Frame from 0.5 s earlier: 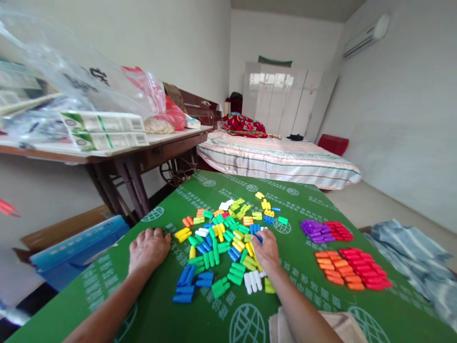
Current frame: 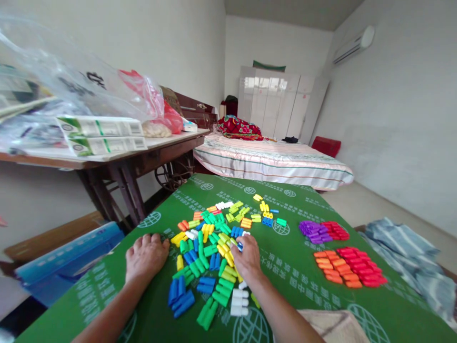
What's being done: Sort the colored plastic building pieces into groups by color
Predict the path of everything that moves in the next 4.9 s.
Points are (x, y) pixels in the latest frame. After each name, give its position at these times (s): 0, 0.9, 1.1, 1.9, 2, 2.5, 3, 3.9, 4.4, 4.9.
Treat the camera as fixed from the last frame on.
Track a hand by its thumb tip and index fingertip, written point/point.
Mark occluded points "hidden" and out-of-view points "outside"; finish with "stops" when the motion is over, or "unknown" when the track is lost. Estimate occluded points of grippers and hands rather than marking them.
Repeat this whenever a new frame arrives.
right hand: (234, 243)/(235, 242) (247, 220)/(250, 219) (241, 229)/(244, 225) (263, 273)/(258, 263) (262, 282)/(256, 271) (249, 306)/(243, 290) (250, 305)/(244, 293) (240, 284)/(237, 278) (244, 284)/(237, 275) (245, 285)/(240, 276)

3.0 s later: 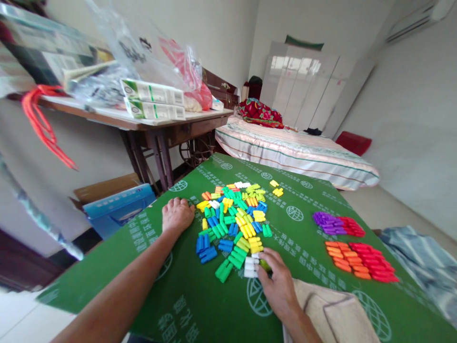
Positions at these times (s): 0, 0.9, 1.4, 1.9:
right hand: (260, 265)/(255, 256) (251, 248)/(250, 244) (255, 250)/(250, 241) (255, 251)/(252, 243)

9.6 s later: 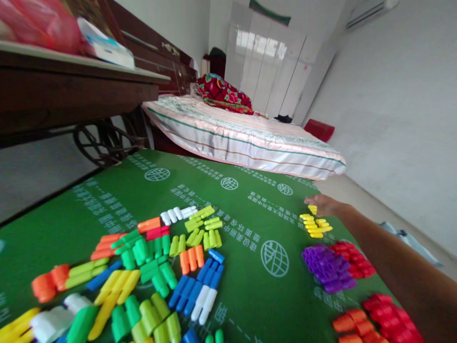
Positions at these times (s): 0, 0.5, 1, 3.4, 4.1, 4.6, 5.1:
yellow building piece: hidden hidden outside (328, 211) (318, 214) hidden hidden
right hand: (314, 214)/(303, 205) (320, 212)/(306, 209) (266, 234)/(256, 231) (324, 217)/(333, 220) (317, 211)/(329, 221) (259, 268)/(257, 261) outside

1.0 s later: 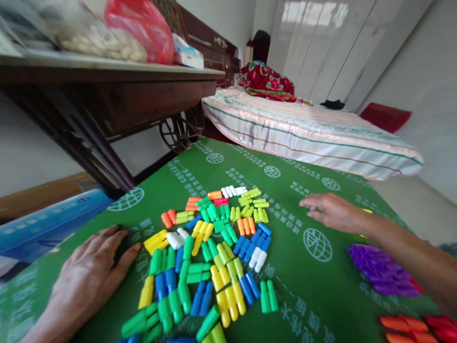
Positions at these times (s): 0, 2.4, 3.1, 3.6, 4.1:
yellow building piece: (231, 303) (385, 208) (370, 210) hidden hidden
right hand: (310, 216)/(299, 212) (378, 214)/(390, 219) (369, 207)/(384, 220) (303, 241)/(300, 236) (223, 304)/(224, 287)

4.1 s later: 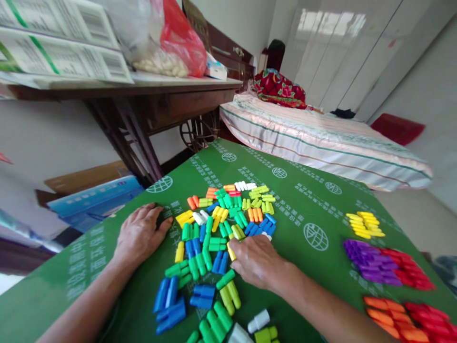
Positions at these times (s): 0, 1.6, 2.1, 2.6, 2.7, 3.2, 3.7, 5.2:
yellow three-prong building piece: (219, 215) (219, 215) (219, 215) (219, 215) (219, 215) (219, 215) (217, 223) (361, 211)
short yellow building piece: (232, 250) (367, 210) (365, 212) hidden hidden hidden hidden hidden
right hand: (234, 265)/(235, 255) (374, 223)/(366, 214) (386, 227)/(373, 217) (360, 234)/(351, 227) (338, 242)/(330, 237) (249, 278)/(246, 275) (224, 218)/(214, 219) (372, 227)/(360, 217)

